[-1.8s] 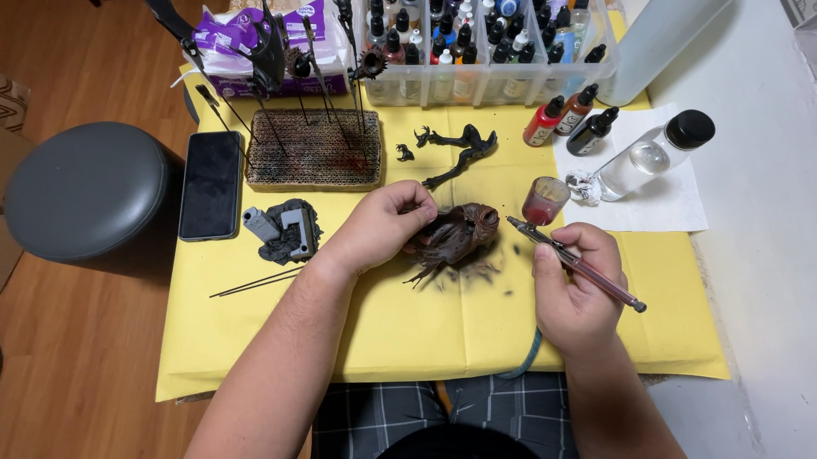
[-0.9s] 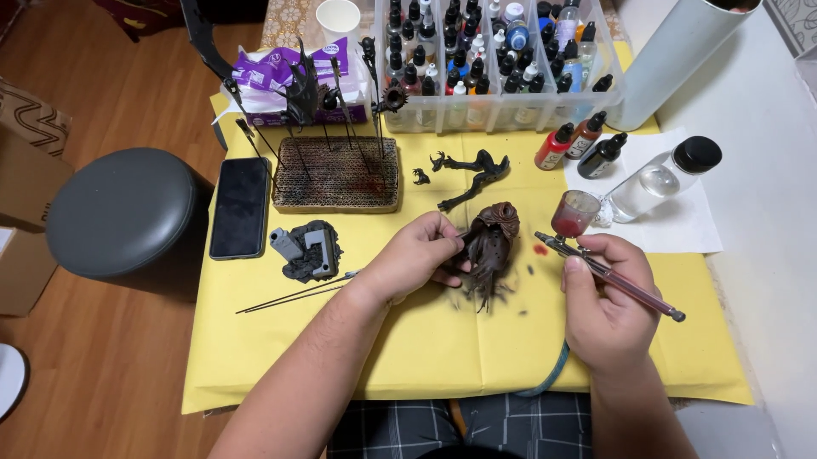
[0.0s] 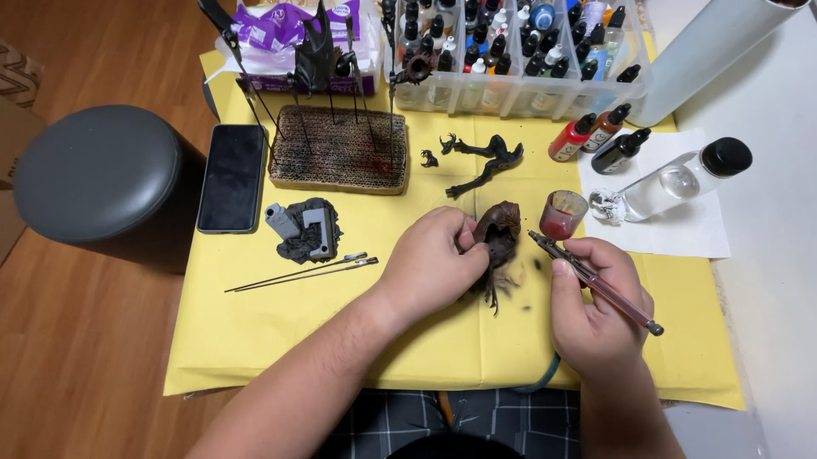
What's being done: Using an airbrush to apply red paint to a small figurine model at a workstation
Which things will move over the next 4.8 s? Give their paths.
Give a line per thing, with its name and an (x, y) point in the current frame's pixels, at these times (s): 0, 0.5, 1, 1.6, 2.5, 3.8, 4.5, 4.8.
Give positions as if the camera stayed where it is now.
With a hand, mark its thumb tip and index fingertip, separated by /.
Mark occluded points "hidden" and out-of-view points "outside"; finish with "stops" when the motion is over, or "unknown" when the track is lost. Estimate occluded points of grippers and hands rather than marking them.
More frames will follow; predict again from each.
airbrush with red handle and paint cup: (585, 274) (576, 267) (574, 263) (576, 267) (579, 270) (566, 265) (590, 270) (580, 268)
right hand: (571, 257)/(572, 241) (561, 252)/(567, 243) (561, 246)/(569, 239) (561, 248)/(569, 243) (564, 253)/(567, 240) (555, 251)/(562, 244) (574, 254)/(579, 237) (564, 250)/(567, 237)

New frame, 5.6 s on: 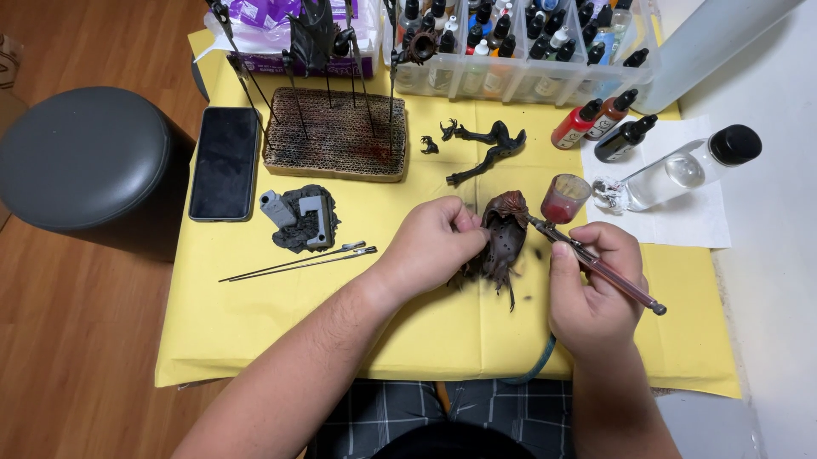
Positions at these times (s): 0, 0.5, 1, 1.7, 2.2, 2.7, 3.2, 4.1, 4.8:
airbrush with red handle and paint cup: (586, 258) (569, 260) (597, 260) (591, 260) (596, 273) (591, 268) (600, 267) (597, 267) (624, 290)
right hand: (572, 241)/(579, 234) (553, 241)/(563, 233) (580, 243)/(589, 232) (576, 245)/(581, 236) (583, 256)/(589, 250) (577, 250)/(586, 243) (587, 249)/(590, 236) (583, 249)/(592, 242) (598, 275)/(608, 262)

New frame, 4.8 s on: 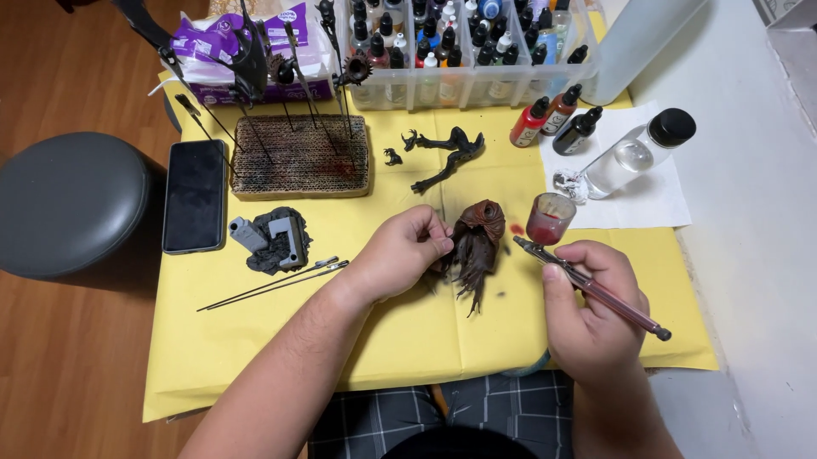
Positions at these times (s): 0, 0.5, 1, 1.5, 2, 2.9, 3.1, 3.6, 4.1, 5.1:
dark reddish-brown creature figurine: (477, 246) (477, 247) (478, 247) (478, 247) (479, 246) (473, 234) (473, 236) (475, 239) (473, 239) (461, 239)
airbrush with red handle and paint cup: (580, 279) (580, 280) (582, 278) (585, 279) (583, 279) (608, 283) (603, 281) (589, 287) (580, 287) (596, 288)
left hand: (449, 242)/(436, 244) (448, 244)/(436, 245) (444, 241)/(436, 243) (444, 240)/(437, 244) (445, 241)/(437, 243) (445, 231)/(435, 229) (446, 231)/(436, 230) (446, 233)/(436, 231) (446, 233)/(435, 232) (442, 226)/(443, 227)
right hand: (554, 267)/(563, 254) (555, 268)/(568, 257) (563, 262)/(572, 255) (565, 265)/(574, 257) (562, 263)/(574, 257) (579, 270)/(591, 249) (574, 266)/(585, 253) (560, 273)/(574, 259) (551, 275)/(565, 262) (565, 275)/(575, 254)

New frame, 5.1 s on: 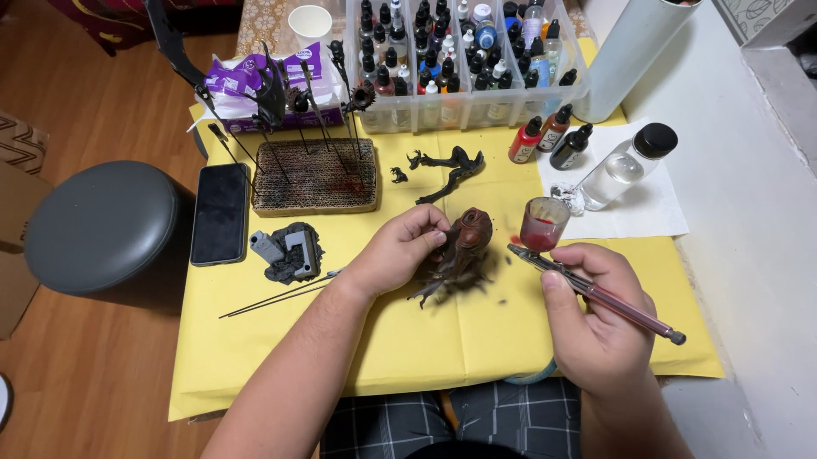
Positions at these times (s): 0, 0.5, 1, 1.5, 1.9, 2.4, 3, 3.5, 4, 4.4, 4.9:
airbrush with red handle and paint cup: (581, 286) (574, 288) (573, 287) (575, 283) (567, 281) (579, 282) (564, 282) (554, 283) (551, 283) (555, 281) (600, 292)
right hand: (552, 274)/(561, 255) (545, 279)/(556, 266) (545, 278)/(556, 265) (548, 273)/(560, 262) (538, 272)/(550, 258) (552, 273)/(564, 249) (538, 262)/(546, 254) (530, 267)/(539, 258) (527, 263)/(536, 256) (530, 261)/(539, 254) (574, 280)/(592, 261)

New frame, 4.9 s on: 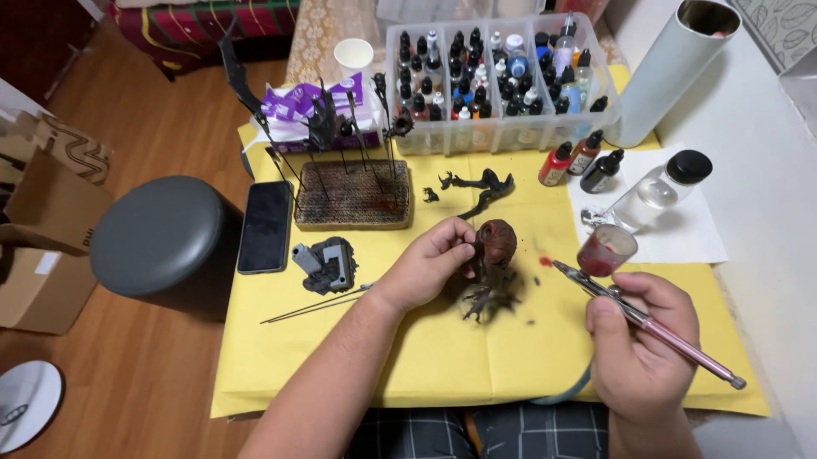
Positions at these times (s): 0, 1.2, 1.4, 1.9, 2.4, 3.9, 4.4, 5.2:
dark reddish-brown creature figurine: (492, 259) (483, 249) (485, 241) (486, 243) (487, 242) (488, 244) (489, 254) (486, 257)
airbrush with red handle and paint cup: (631, 314) (616, 300) (596, 298) (566, 285) (569, 282) (569, 287) (581, 291) (540, 284)
left hand: (471, 249)/(472, 248) (469, 260)/(462, 272) (476, 268)/(470, 277) (479, 271)/(473, 281) (480, 272)/(473, 281) (481, 273)/(475, 279) (475, 266)/(469, 279) (478, 266)/(473, 274)
right hand: (604, 301)/(623, 283) (589, 291)/(599, 270) (571, 288)/(579, 266) (541, 276)/(551, 263) (546, 271)/(560, 260) (546, 279)/(561, 266) (556, 281)/(568, 259) (520, 271)/(524, 262)

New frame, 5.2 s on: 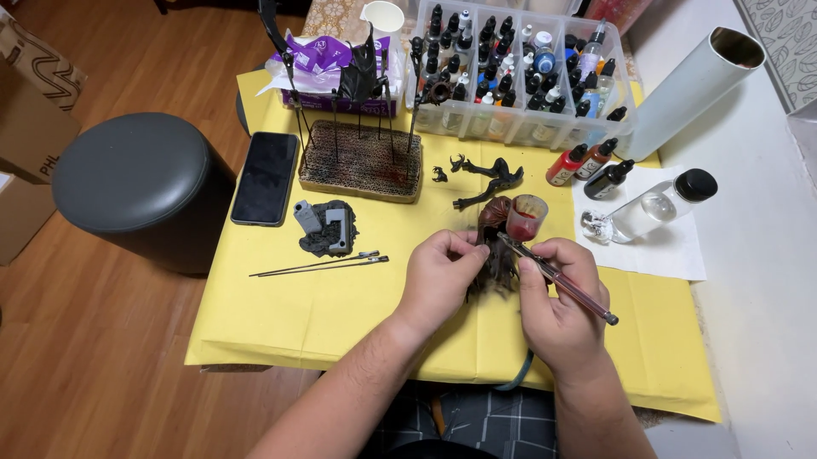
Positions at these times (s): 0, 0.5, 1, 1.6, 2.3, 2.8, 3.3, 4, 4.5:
airbrush with red handle and paint cup: (550, 272) (545, 272) (563, 271) (591, 275) (588, 273) (578, 270) (585, 267) (583, 266) (594, 265)
right hand: (532, 257)/(538, 248) (528, 258)/(535, 249) (547, 254)/(553, 243) (568, 264)/(580, 250) (565, 263)/(569, 248) (559, 260)/(567, 252) (567, 253)/(568, 241) (565, 254)/(571, 245) (573, 247)/(581, 232)

